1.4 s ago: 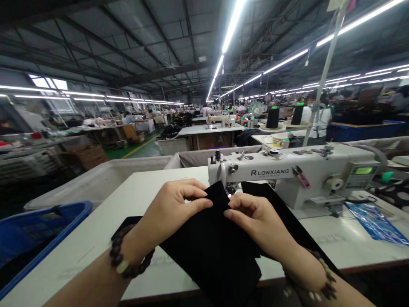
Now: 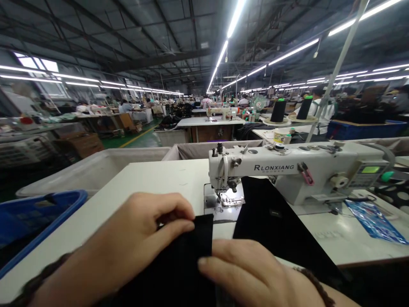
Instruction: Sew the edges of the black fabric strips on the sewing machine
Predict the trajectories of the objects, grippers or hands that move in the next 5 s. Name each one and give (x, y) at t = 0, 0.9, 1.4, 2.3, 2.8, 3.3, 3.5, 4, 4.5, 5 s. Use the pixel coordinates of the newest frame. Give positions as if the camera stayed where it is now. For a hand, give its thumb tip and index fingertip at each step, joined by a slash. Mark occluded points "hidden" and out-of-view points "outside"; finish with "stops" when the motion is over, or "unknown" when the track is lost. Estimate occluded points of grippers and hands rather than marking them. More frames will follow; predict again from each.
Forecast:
black fabric piece: (179, 266) (203, 236) (204, 235) (207, 233) (211, 240) (210, 238) (210, 233) (205, 216) (202, 198) (202, 186)
left hand: (196, 222)/(196, 226) (217, 200)/(218, 203) (216, 200)/(218, 203) (213, 285)/(225, 280) (229, 300)/(234, 303) (230, 301)/(233, 304) (230, 299)/(235, 301) (223, 269)/(225, 281) (219, 238)/(220, 242) (216, 216)/(218, 217)
right hand: (224, 264)/(203, 251) (223, 211)/(223, 216) (224, 210)/(221, 213) (236, 289)/(236, 306) (238, 302)/outside outside outside/(239, 295) (234, 270)/(239, 288) (225, 232)/(228, 243) (223, 212)/(224, 219)

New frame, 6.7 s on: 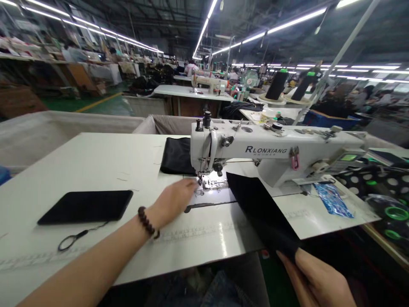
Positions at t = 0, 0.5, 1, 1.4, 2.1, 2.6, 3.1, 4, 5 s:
black fabric piece: (263, 213) (267, 276) (256, 246) (236, 261) (200, 241) (196, 246) (198, 242) (129, 280) (180, 243)
left hand: (193, 193)/(203, 187) (243, 285)/(246, 294) (215, 237)/(188, 259) outside (148, 243)/(140, 256) (198, 191)/(197, 201) (192, 186)/(186, 196) (141, 223)/(132, 223) (196, 184)/(199, 186)

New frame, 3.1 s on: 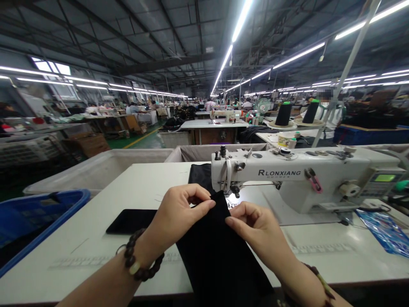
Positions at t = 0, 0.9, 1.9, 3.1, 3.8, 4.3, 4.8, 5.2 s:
black fabric piece: (220, 256) (178, 259) (205, 255) (207, 252) (208, 247) stops
left hand: (214, 201)/(210, 208) (187, 216)/(182, 217) (218, 205)/(220, 208) (219, 252)/(222, 222) (222, 296)/(229, 297) outside outside outside
right hand: (224, 220)/(232, 223) (216, 267)/(197, 258) (226, 219)/(221, 219) (233, 230)/(227, 227) outside outside outside outside

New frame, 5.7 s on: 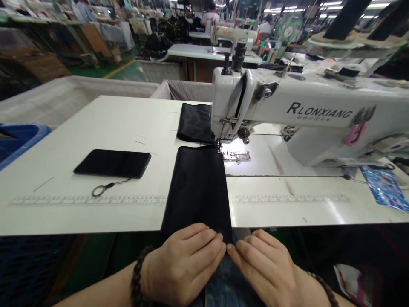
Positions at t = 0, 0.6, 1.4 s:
black fabric piece: (198, 189) (198, 162) (197, 136)
left hand: (216, 260)/(224, 254) (217, 204)/(216, 208) (211, 169)/(215, 167)
right hand: (246, 262)/(228, 253) (223, 199)/(227, 210) (221, 164)/(222, 169)

